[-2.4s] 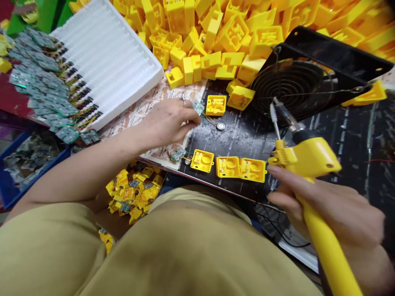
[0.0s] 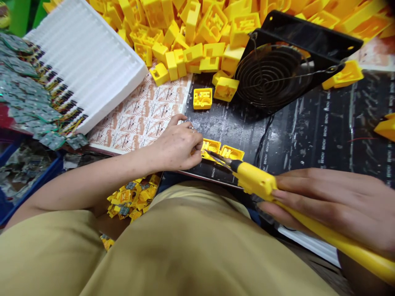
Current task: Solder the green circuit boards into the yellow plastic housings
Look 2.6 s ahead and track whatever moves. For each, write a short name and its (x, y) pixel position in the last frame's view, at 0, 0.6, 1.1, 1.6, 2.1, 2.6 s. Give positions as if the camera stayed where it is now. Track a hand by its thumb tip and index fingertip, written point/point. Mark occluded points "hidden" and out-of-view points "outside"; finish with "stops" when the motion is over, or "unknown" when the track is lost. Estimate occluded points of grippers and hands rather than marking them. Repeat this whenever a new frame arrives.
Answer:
yellow soldering gun: (281, 201) (285, 190) (285, 195) (275, 195) (295, 196) (291, 189)
right hand: (263, 212)/(275, 193) (270, 192)/(273, 167) (268, 192)/(275, 172) (263, 191)/(263, 179) (275, 195)/(280, 176) (275, 189)/(284, 167)

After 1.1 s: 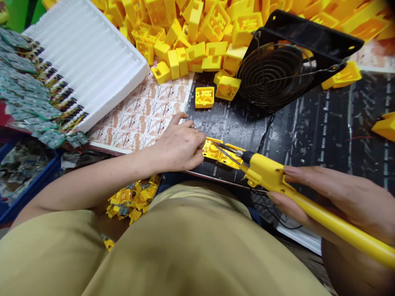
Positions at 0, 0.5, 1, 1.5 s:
yellow soldering gun: (289, 192) (280, 191) (299, 192) (296, 185)
right hand: (271, 189)/(279, 169) (267, 188)/(267, 175) (278, 192)/(285, 172) (278, 186)/(289, 163)

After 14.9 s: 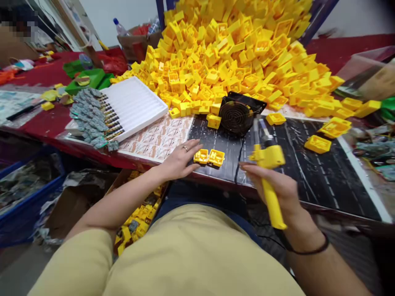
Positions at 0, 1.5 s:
yellow soldering gun: (267, 171) (248, 146)
yellow plastic housing: (214, 122) (224, 124)
yellow plastic housing: (201, 156) (226, 151)
yellow plastic housing: (216, 158) (238, 156)
left hand: (196, 165)/(202, 149) (219, 132)/(217, 126)
right hand: (237, 175)/(238, 167) (225, 163)/(229, 144)

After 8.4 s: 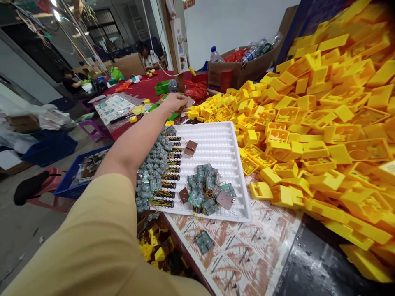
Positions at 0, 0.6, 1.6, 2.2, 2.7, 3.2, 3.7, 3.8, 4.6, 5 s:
green circuit board with brown back: (189, 102) outside hidden outside outside hidden hidden hidden hidden hidden
left hand: (189, 101)/(190, 103) outside unknown

